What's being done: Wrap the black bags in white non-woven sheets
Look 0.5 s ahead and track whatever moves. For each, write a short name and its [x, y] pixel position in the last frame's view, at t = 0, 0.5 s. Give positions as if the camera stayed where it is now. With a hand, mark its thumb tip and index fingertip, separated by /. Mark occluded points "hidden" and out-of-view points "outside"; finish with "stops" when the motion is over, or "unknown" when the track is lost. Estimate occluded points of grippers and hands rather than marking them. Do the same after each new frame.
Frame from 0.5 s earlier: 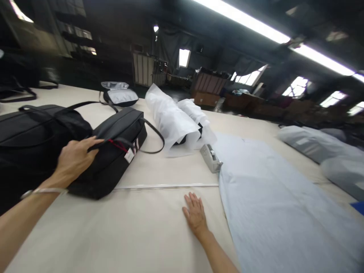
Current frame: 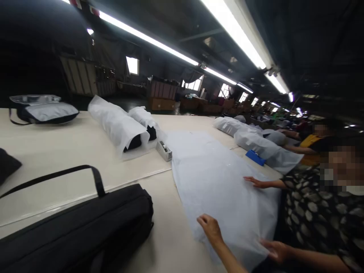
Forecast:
black duffel bag with striped trim: [56, 201] [64, 268]
white non-woven sheet: [222, 186] [233, 191]
right hand: [197, 216]/[196, 224] [218, 248]/[211, 231]

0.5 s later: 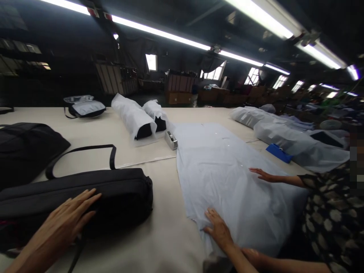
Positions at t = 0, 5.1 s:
white non-woven sheet: [233, 182] [95, 214]
right hand: [210, 229]/[206, 214] [96, 184]/[101, 172]

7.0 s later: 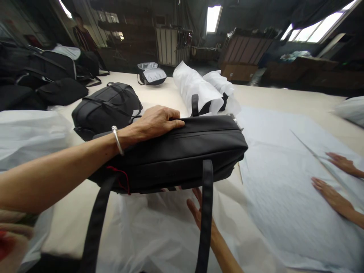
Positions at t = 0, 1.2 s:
left hand: [183, 123]/[174, 127] [120, 203]/[115, 205]

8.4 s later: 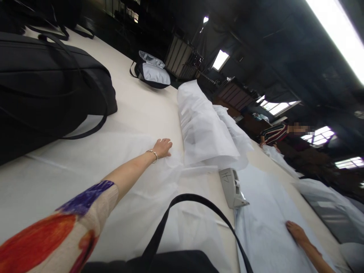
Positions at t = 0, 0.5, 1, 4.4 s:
black duffel bag with striped trim: [154, 264] [154, 264] outside outside
white non-woven sheet: [145, 205] [148, 206] [140, 209] [127, 198]
left hand: [170, 154]/[169, 148] [172, 157]/[170, 154] [184, 165]/[186, 151] outside

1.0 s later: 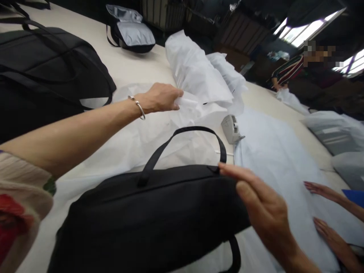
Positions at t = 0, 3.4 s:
black duffel bag with striped trim: [154, 220] [167, 182]
white non-woven sheet: [159, 148] [146, 136]
left hand: [178, 110]/[179, 101] [169, 171]/[173, 170]
right hand: [232, 189]/[221, 171] [217, 127]/[216, 123]

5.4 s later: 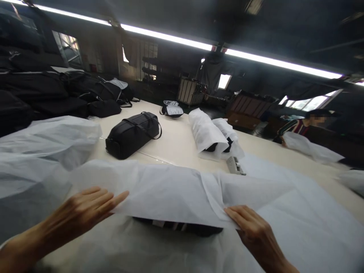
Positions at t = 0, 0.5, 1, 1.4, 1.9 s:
white non-woven sheet: [173, 193] [177, 193] [168, 199] [168, 194] [179, 194]
right hand: [241, 219]/[226, 211] [231, 226]/[219, 220] [224, 234]/[214, 233] [226, 240]/[223, 239] [255, 205]/[251, 209]

